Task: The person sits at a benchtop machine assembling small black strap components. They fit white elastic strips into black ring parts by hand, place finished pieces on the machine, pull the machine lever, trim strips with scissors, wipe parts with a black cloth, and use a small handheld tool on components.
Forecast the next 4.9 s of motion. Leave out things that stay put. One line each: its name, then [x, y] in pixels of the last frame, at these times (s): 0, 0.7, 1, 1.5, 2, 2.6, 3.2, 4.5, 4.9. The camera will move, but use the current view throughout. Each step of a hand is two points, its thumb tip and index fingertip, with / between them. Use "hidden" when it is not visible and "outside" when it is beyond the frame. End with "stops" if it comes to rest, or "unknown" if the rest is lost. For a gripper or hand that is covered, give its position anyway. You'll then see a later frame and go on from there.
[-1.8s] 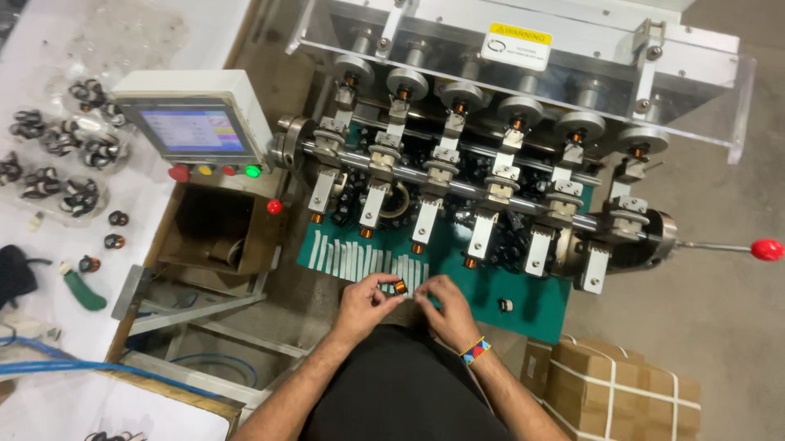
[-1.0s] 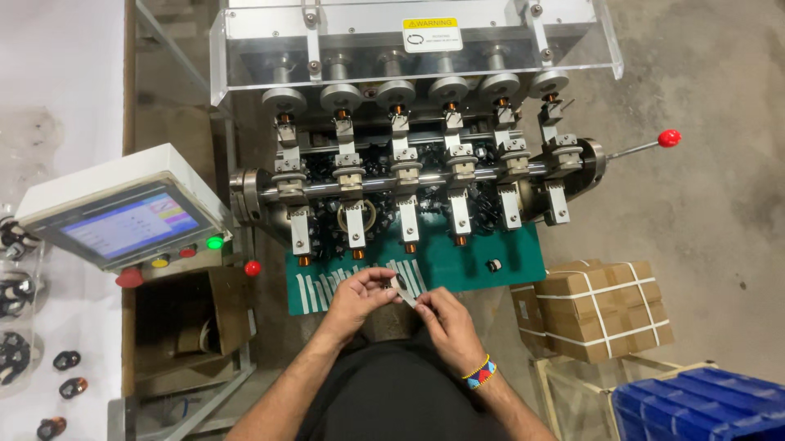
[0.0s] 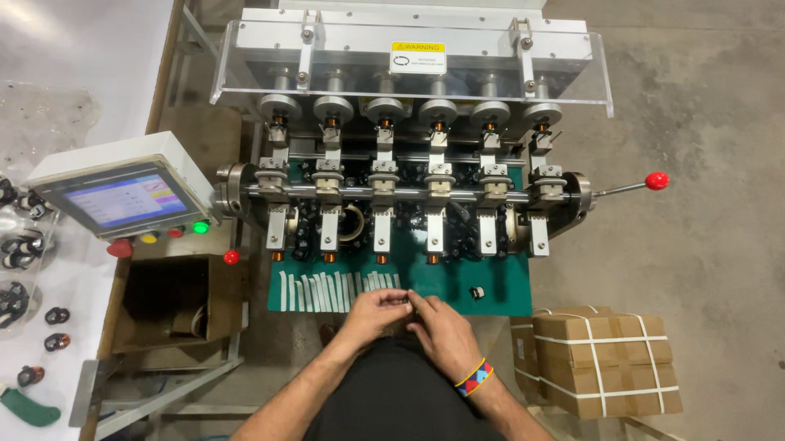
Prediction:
copper coil on black bobbin: [407, 303] [477, 292] stops
copper coil on black bobbin: [433, 257] [433, 257] [433, 259] [394, 309] [367, 282] [407, 286] [362, 308] [377, 317] [401, 301]
white tape strip: hidden hidden hidden hidden hidden hidden [396, 293] [376, 318] [406, 303]
left hand: [409, 312]/[411, 298] [406, 270]/[400, 269] [433, 265]/[433, 273] [392, 323]/[401, 300] [374, 291]/[382, 277] [403, 296]/[403, 279] [366, 319]/[358, 302] [370, 315]/[386, 304] [400, 316]/[401, 276]
right hand: [414, 326]/[413, 297] [472, 298]/[476, 276] [432, 267]/[422, 268] [412, 292]/[412, 324] [398, 316]/[394, 330] [395, 316]/[397, 326] [384, 273]/[384, 265] [393, 301]/[397, 289] [413, 298]/[410, 290]

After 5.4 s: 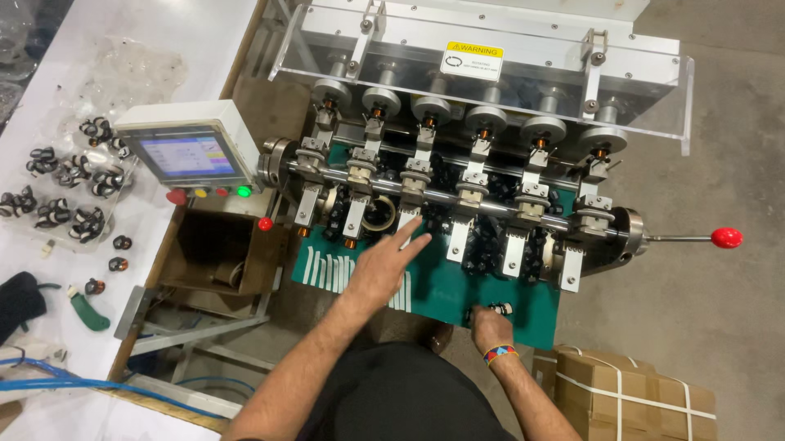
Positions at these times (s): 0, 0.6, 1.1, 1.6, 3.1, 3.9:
copper coil on black bobbin: [473, 315] [466, 296] stops
copper coil on black bobbin: [399, 257] [399, 257] [369, 308] [390, 298] [379, 292] [397, 308]
white tape strip: hidden hidden [403, 281] [403, 281] hidden [400, 308]
left hand: [396, 267]/[420, 242] [417, 269]/[420, 280] [374, 322]/[389, 301] [389, 297]/[404, 290] [382, 305]/[393, 280] [391, 305]/[409, 291]
right hand: [470, 312]/[471, 308] [413, 272]/[413, 261] [404, 301]/[397, 329] [412, 306]/[408, 313] [393, 292]/[398, 278] [415, 290]/[419, 279]

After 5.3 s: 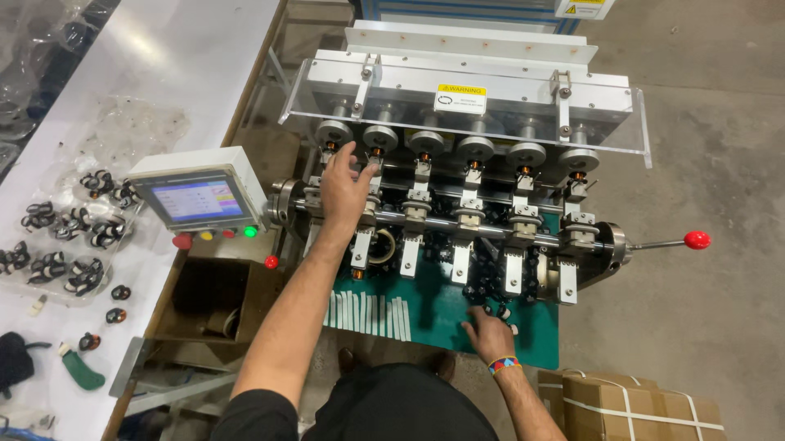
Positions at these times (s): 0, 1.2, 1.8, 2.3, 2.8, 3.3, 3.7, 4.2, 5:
copper coil on black bobbin: [357, 273] [357, 273] [355, 274] [339, 322] [366, 298] [402, 302] [370, 305] [351, 308] [388, 303]
white tape strip: [406, 320] [406, 320] [406, 320] [406, 320] [406, 320] [406, 320] [406, 320] [381, 327] [402, 325]
left hand: [378, 161]/[358, 139] [349, 275]/[365, 264] [379, 291]/[379, 299] [350, 340]/[359, 318] [373, 310]/[387, 300] [403, 313]/[407, 298] [372, 316]/[372, 303] [365, 327]/[364, 305] [391, 315]/[399, 305]
right hand: [460, 320]/[468, 306] [418, 355]/[421, 343] [370, 283]/[368, 282] [382, 313]/[384, 343] [395, 328]/[394, 336] [402, 328]/[403, 342] [407, 316]/[413, 301] [378, 330]/[378, 323] [411, 338]/[412, 341]

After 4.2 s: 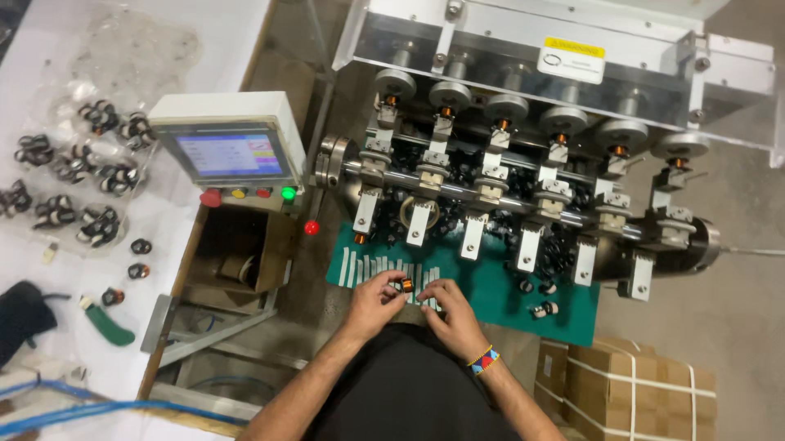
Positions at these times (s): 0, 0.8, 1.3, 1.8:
copper coil on black bobbin: [404, 285] [447, 288] [471, 310] [483, 317]
white tape strip: [426, 301] [450, 303] [470, 310] [475, 313]
left hand: [405, 297]/[405, 274] [438, 290]/[445, 280] [447, 303]/[459, 296] [467, 332]/[466, 280]
right hand: [423, 305]/[423, 297] [461, 318]/[460, 320] [480, 306]/[478, 303] [483, 307]/[474, 299]

